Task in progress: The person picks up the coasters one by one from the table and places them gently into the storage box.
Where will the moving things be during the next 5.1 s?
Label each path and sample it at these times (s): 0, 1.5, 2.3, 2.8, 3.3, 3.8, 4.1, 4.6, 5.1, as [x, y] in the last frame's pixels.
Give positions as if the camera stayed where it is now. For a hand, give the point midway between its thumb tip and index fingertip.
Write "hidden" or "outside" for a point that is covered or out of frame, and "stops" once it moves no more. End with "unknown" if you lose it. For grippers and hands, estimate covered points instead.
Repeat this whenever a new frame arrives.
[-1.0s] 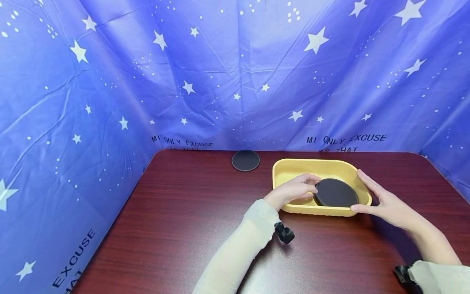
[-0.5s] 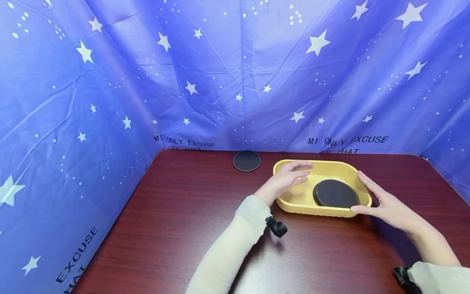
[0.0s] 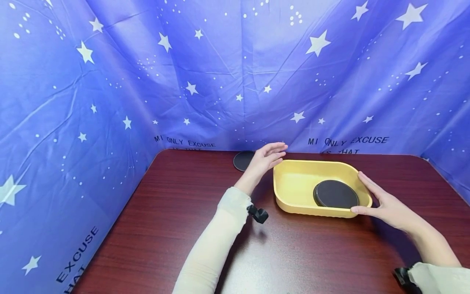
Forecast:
round black coaster: [246, 161] [248, 160] [246, 161] [245, 163] [243, 163] [243, 163] [245, 161] [251, 161] [266, 164]
left hand: [287, 149] [244, 157] [242, 158] [237, 161] [235, 160] [234, 160] [234, 159] [240, 159] [255, 160]

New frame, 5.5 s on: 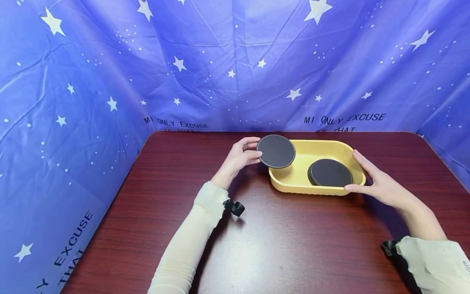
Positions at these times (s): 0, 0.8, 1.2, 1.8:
round black coaster: [276, 151] [310, 166] [319, 169] [329, 171]
left hand: [264, 146] [303, 156] [309, 162] [323, 165]

